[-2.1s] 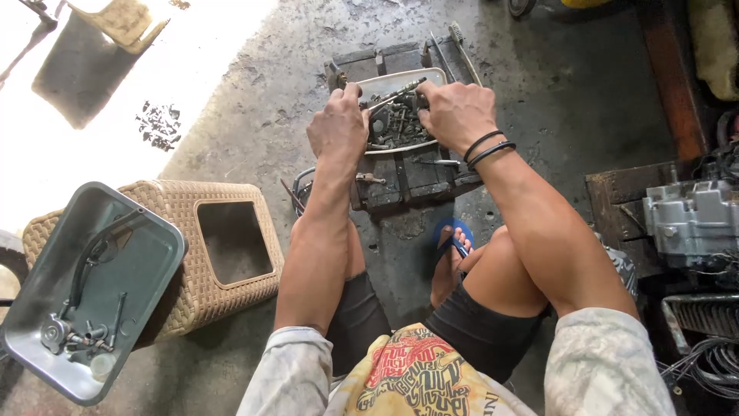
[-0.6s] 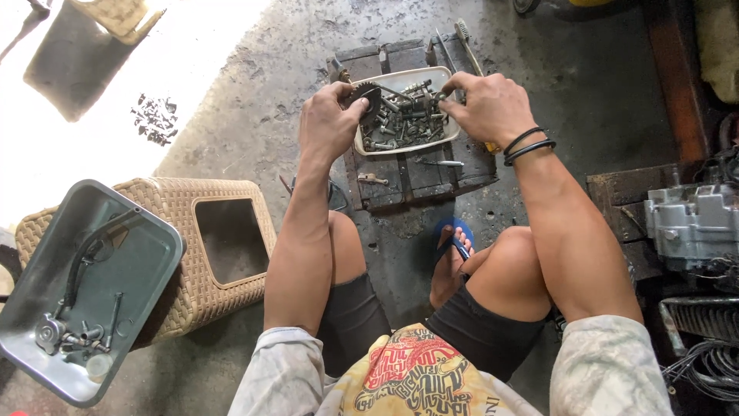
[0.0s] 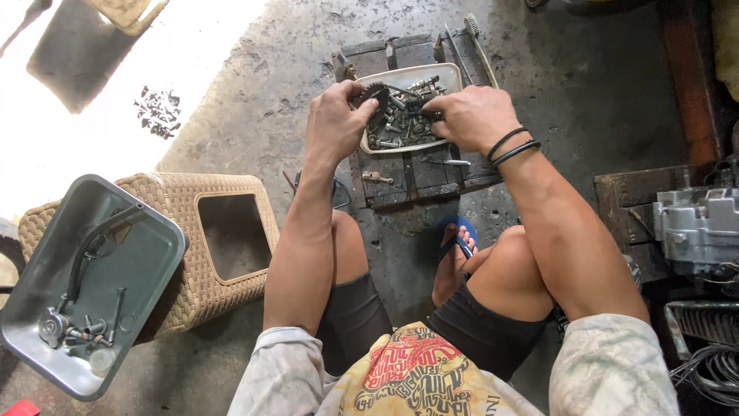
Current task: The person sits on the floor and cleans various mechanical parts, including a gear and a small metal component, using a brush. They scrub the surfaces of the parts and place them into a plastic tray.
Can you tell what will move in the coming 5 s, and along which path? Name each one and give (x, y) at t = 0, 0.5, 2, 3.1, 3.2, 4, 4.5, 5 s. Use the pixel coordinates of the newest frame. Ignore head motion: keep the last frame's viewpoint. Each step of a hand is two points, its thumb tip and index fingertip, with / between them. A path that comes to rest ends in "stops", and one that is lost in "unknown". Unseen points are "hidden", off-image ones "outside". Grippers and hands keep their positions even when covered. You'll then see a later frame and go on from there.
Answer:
toothed metal sprocket gear: (372, 99) (392, 106) (417, 109) (373, 93) (368, 90) (373, 91) stops
left hand: (376, 105)/(371, 94) (392, 100)/(386, 91) (404, 113)/(402, 115) (358, 88)/(363, 87) (353, 86)/(359, 84) (359, 81)/(363, 82) stops
right hand: (435, 122)/(427, 110) (402, 113)/(410, 107) (431, 88)/(446, 111) (449, 101)/(462, 108) (451, 103)/(465, 111) (450, 102)/(471, 119) (451, 100)/(471, 110) (448, 88)/(474, 72)

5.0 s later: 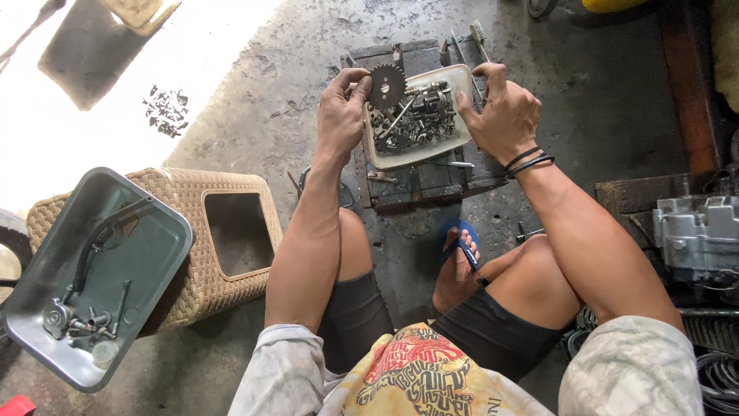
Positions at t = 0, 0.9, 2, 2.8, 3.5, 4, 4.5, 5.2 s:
toothed metal sprocket gear: (386, 87) (387, 85) (379, 83) (377, 82) (376, 82) (376, 84) (377, 86) (363, 78)
left hand: (370, 82)/(374, 77) (372, 81)/(377, 76) (363, 78)/(367, 77) (363, 76)/(367, 75) (363, 74)/(366, 75) (362, 76)/(366, 78) (364, 77)/(367, 80) (348, 71)/(351, 69)
right hand: (456, 90)/(482, 74) (456, 90)/(467, 99) (389, 119)/(407, 118) (396, 117)/(401, 112) (395, 119)/(382, 119) (380, 128)/(385, 128) (382, 135)/(384, 116) (409, 102)/(410, 90)

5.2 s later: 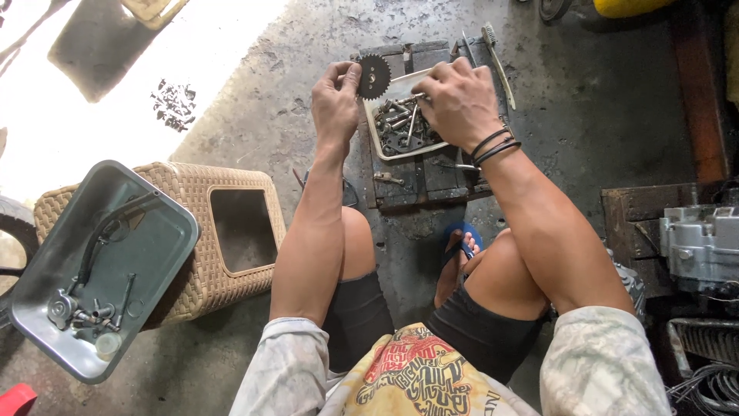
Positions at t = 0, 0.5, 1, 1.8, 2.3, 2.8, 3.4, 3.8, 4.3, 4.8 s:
toothed metal sprocket gear: (372, 76) (398, 90) (465, 40) (424, 87) (368, 63) stops
left hand: (357, 69)/(360, 67) (384, 83)/(385, 79) (367, 78)/(367, 98) (410, 107)/(409, 92) (359, 87)/(356, 76) stops
right hand: (417, 102)/(419, 89) (419, 85)/(418, 72) (489, 44)/(486, 51) (454, 86)/(455, 90) (421, 136)/(423, 115) (427, 114)/(422, 109) (431, 111)/(429, 96) (434, 106)/(431, 88) (433, 104)/(433, 93) (427, 125)/(415, 117)

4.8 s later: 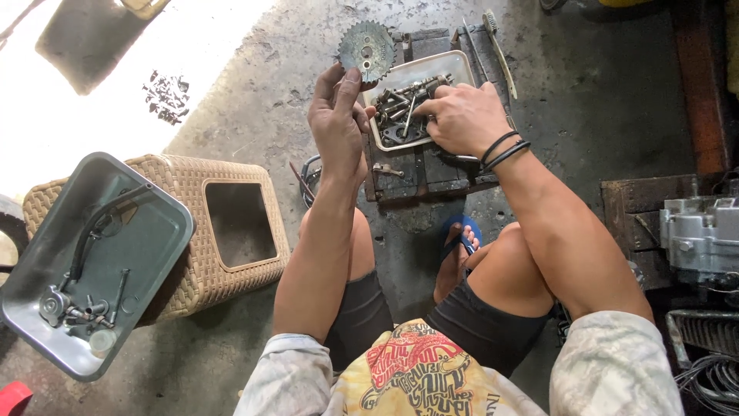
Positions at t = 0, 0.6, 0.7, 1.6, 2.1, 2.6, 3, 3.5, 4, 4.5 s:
right hand: (426, 120)/(414, 111) (410, 124)/(420, 112) (410, 125)/(419, 113) (430, 98)/(428, 96) (447, 83)/(457, 82) (446, 79)/(454, 66) (438, 88)/(443, 72) (429, 99)/(442, 69) (431, 97)/(437, 81) (442, 85)/(442, 72)

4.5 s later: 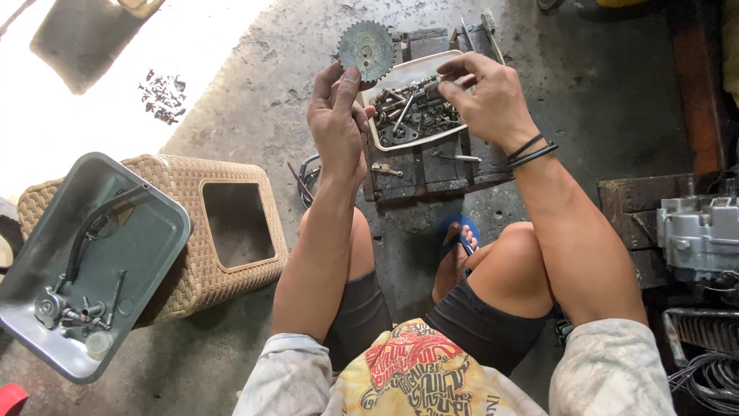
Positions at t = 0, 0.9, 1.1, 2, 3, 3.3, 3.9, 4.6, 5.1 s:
toothed metal sprocket gear: (366, 51) (378, 48) (378, 48) (375, 48) (433, 68) (433, 70) (427, 83) stops
small metal rocker arm: hidden hidden hidden hidden hidden hidden (383, 115) (401, 104) (426, 85)
left hand: (352, 73)/(347, 63) (364, 73)/(358, 62) (364, 73)/(358, 62) (358, 74)/(354, 60) (402, 81)/(400, 71) (391, 80)/(391, 67) (350, 68)/(376, 58) (363, 73)/(390, 58) (425, 101)/(414, 65)
right hand: (440, 84)/(441, 72) (466, 94)/(464, 92) (462, 94)/(462, 91) (446, 63)/(455, 55) (441, 78)/(443, 70) (444, 79)/(443, 75) (443, 73)/(451, 60) (413, 126)/(418, 106) (434, 96)/(441, 84)

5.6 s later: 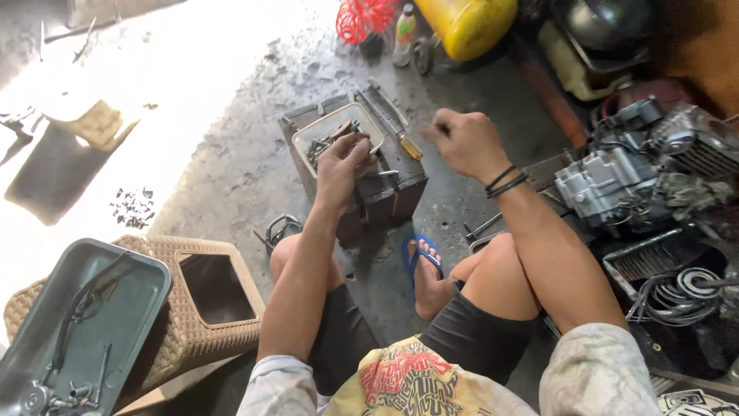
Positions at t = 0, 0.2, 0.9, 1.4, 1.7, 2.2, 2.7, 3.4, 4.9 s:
small metal rocker arm: (428, 117) (453, 119) (551, 126) hidden hidden hidden hidden hidden hidden
small metal rocker arm: (359, 138) (344, 135) (341, 133) (316, 150) (259, 183) (313, 153) (339, 136) (323, 181) (390, 206)
left hand: (365, 140)/(365, 133) (343, 143)/(348, 139) (348, 143)/(343, 133) (310, 156)/(326, 157) (256, 193)/(273, 190) (310, 158)/(321, 160) (333, 142)/(347, 144) (326, 191)/(328, 180) (397, 220)/(389, 211)
right hand: (429, 128)/(436, 128) (483, 118)/(487, 118) (531, 116)/(540, 127) (503, 124)/(502, 119) (473, 134)/(473, 125) (482, 134)/(480, 128) (505, 143)/(505, 131) (419, 172)/(419, 164) (399, 193)/(404, 193)

